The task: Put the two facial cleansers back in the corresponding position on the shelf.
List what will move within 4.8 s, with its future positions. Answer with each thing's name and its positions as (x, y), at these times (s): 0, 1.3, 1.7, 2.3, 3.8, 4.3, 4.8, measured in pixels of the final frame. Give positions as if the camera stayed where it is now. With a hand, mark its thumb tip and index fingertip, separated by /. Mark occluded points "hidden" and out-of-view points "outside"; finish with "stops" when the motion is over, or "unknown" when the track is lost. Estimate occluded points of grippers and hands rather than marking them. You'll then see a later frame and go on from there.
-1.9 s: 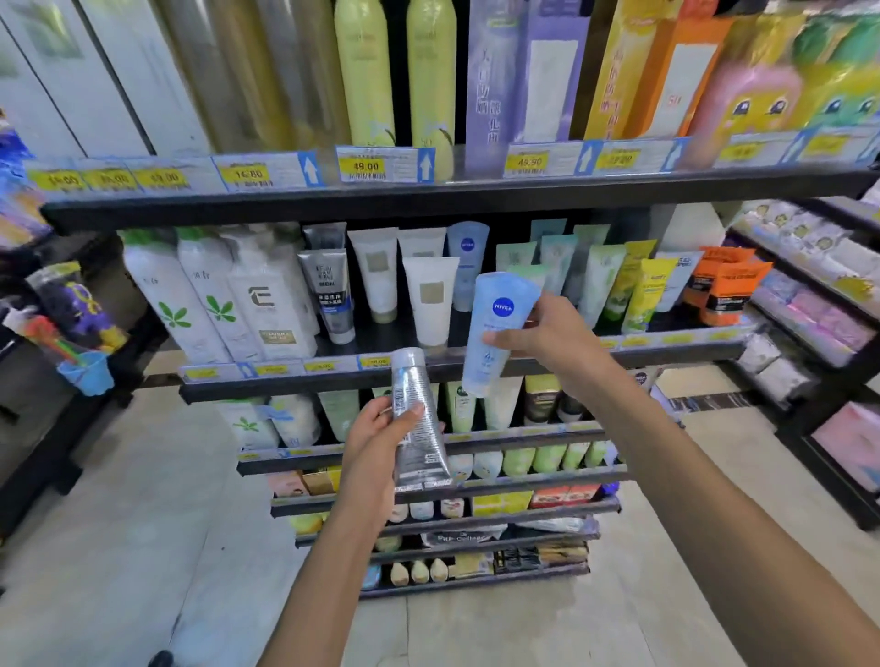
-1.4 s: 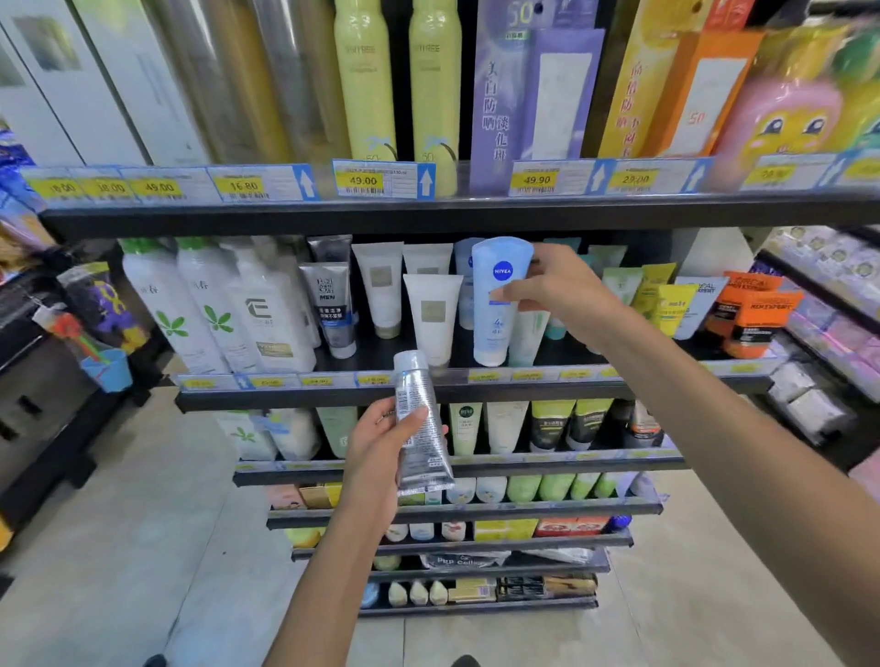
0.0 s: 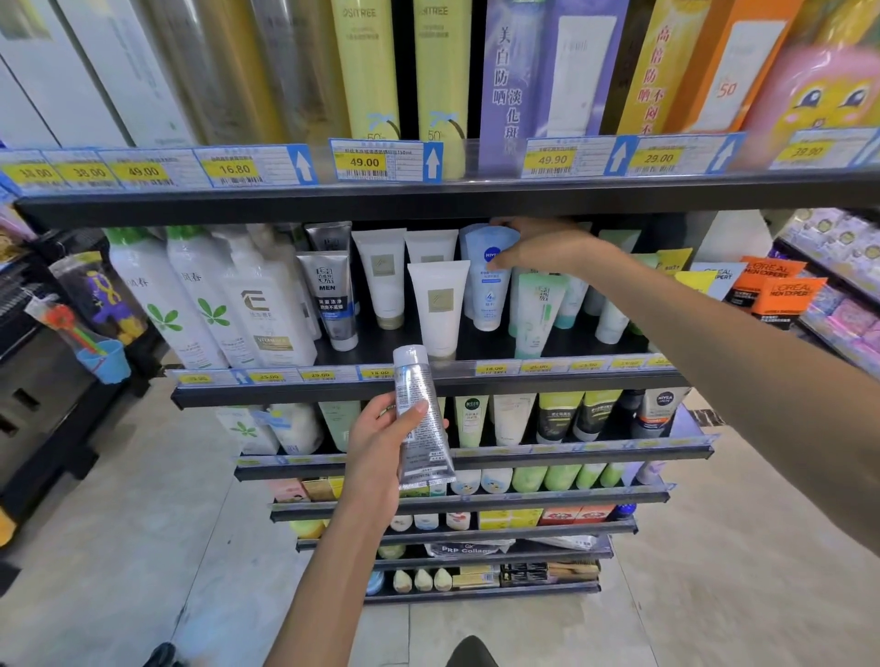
silver men's cleanser tube: (422, 419) (410, 424) (409, 463) (366, 414) (315, 302) (321, 315) (322, 314)
left hand: (426, 408)/(415, 395) (413, 413)/(406, 401) (418, 431)/(415, 428) (344, 439)/(362, 447) (276, 379)/(273, 367) stops
right hand: (486, 263)/(491, 232) (496, 253)/(490, 226) (445, 405)/(386, 388) (404, 439)/(400, 409) (310, 328)/(325, 293) (317, 353)/(334, 321) (317, 351)/(339, 321)

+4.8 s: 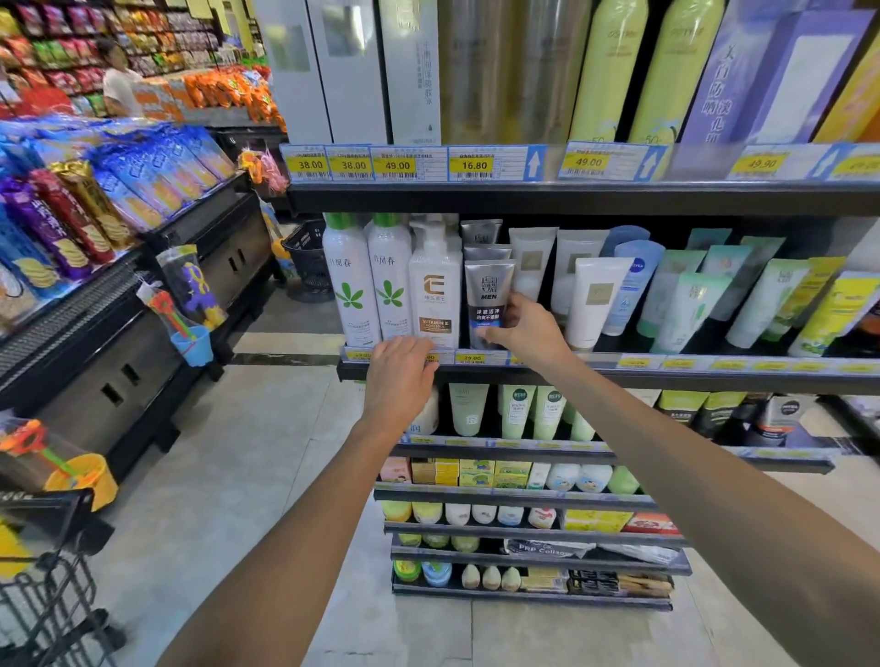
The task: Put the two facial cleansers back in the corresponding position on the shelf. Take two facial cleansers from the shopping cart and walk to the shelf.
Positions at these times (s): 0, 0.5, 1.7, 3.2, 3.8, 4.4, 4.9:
left hand: (436, 361)/(431, 347) (389, 444)/(379, 422) outside outside outside outside outside
right hand: (476, 335)/(491, 310) (471, 433)/(465, 402) outside outside outside outside outside

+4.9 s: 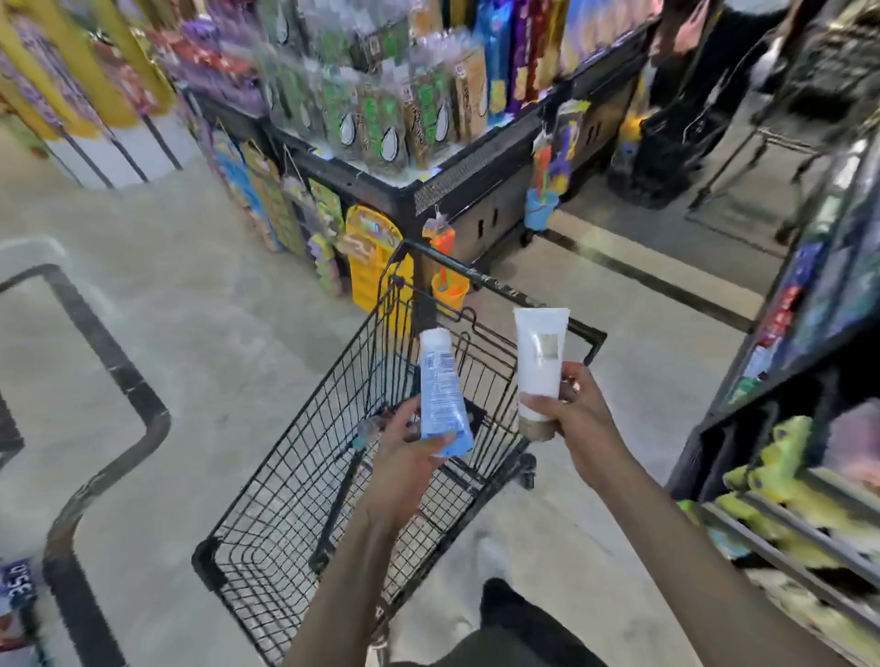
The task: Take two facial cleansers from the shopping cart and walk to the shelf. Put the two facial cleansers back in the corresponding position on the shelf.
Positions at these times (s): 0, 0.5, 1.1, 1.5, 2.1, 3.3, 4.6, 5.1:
light blue Nivea cleanser tube: (443, 393) (633, 436) outside outside outside outside outside outside
white cleanser tube with gold label and cap: (539, 370) (769, 480) outside outside outside outside outside outside
left hand: (455, 443)/(439, 401) (645, 502)/(632, 437) outside outside outside outside outside outside
right hand: (520, 401)/(545, 372) (733, 510)/(768, 469) outside outside outside outside outside outside

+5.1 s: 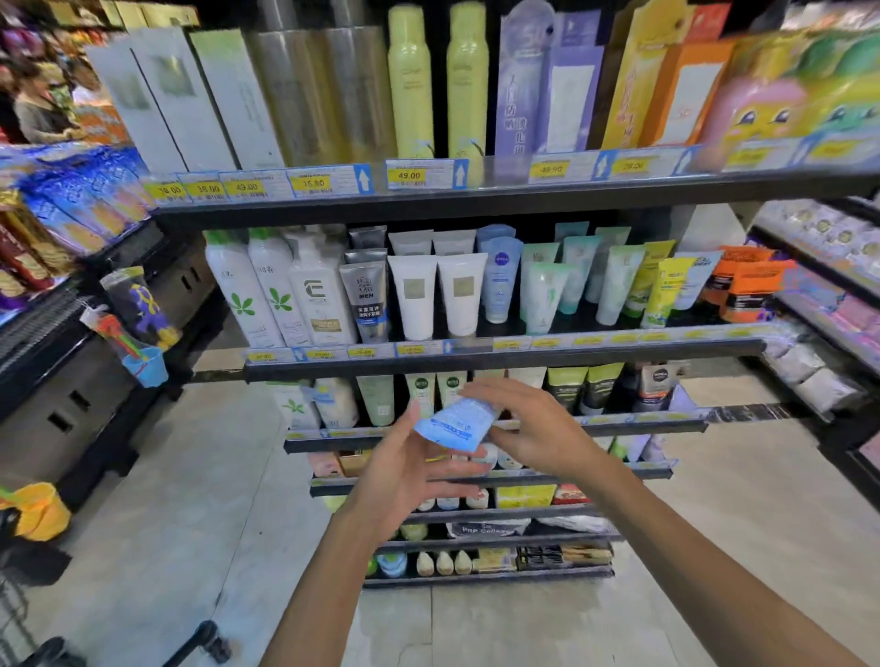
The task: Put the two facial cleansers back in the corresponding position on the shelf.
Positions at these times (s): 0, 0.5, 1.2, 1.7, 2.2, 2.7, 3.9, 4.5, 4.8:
light blue Nivea cleanser tube: (462, 421) (559, 386) (512, 303) (512, 277) (504, 292) stops
left hand: (421, 404)/(467, 426) (488, 434)/(479, 417) (434, 357)/(427, 340) (425, 358)/(423, 346) stops
right hand: (480, 428)/(461, 390) (541, 404)/(541, 375) (496, 316)/(515, 303) (495, 293)/(518, 281) (492, 309)/(513, 294) (488, 315)/(509, 303) (485, 310)/(510, 304) (492, 292)/(521, 278) (501, 287)/(531, 265)

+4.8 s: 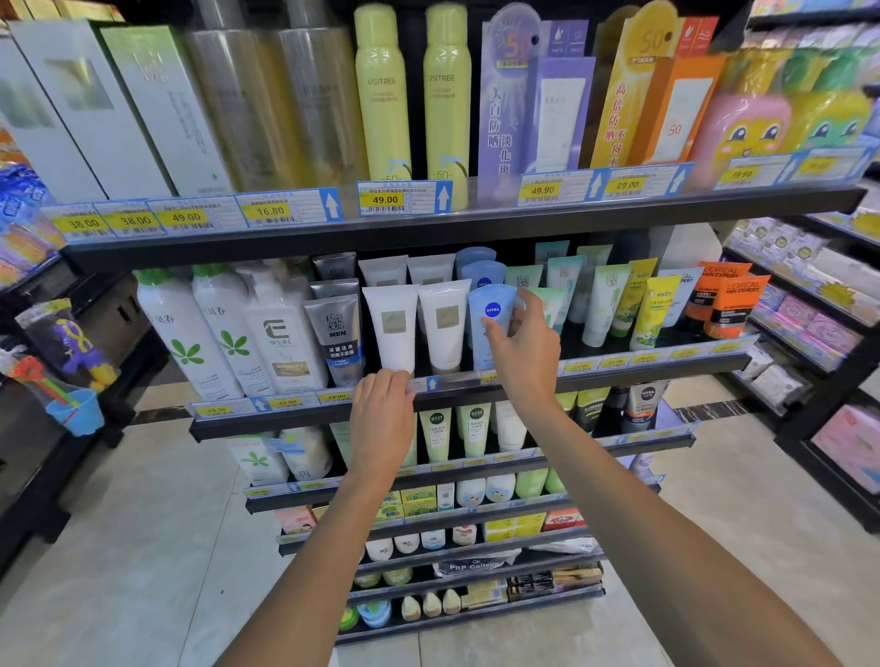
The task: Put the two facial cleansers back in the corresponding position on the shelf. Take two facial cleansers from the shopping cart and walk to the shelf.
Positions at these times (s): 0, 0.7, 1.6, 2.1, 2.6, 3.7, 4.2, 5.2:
left hand: (406, 397)/(405, 382) (406, 447)/(387, 423) outside unknown
right hand: (489, 317)/(520, 291) (472, 418)/(472, 393) outside outside outside outside outside outside

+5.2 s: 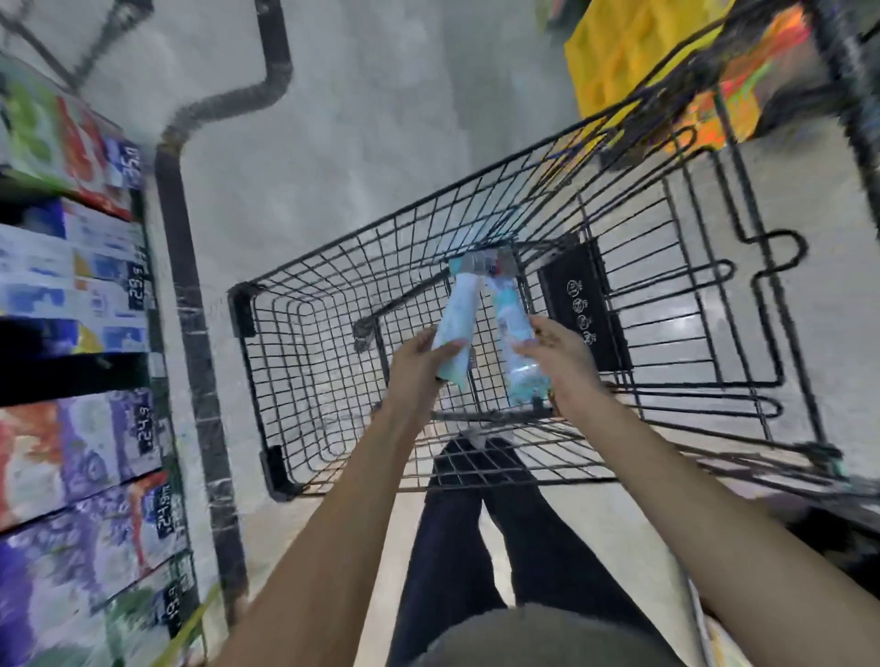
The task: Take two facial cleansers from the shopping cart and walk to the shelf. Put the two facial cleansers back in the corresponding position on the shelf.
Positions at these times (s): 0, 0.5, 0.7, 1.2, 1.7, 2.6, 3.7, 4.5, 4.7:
white and pale green cleanser tube: (455, 327) (445, 366) (450, 441) outside outside outside hidden hidden hidden
pale blue cleanser tube with teal cap: (517, 344) (637, 379) (728, 468) outside outside hidden hidden hidden hidden
left hand: (463, 352)/(453, 339) (450, 409)/(415, 352) (436, 452)/(386, 382) outside outside outside unknown
right hand: (510, 349)/(520, 325) (641, 397)/(659, 360) (734, 497)/(766, 460) outside outside unknown

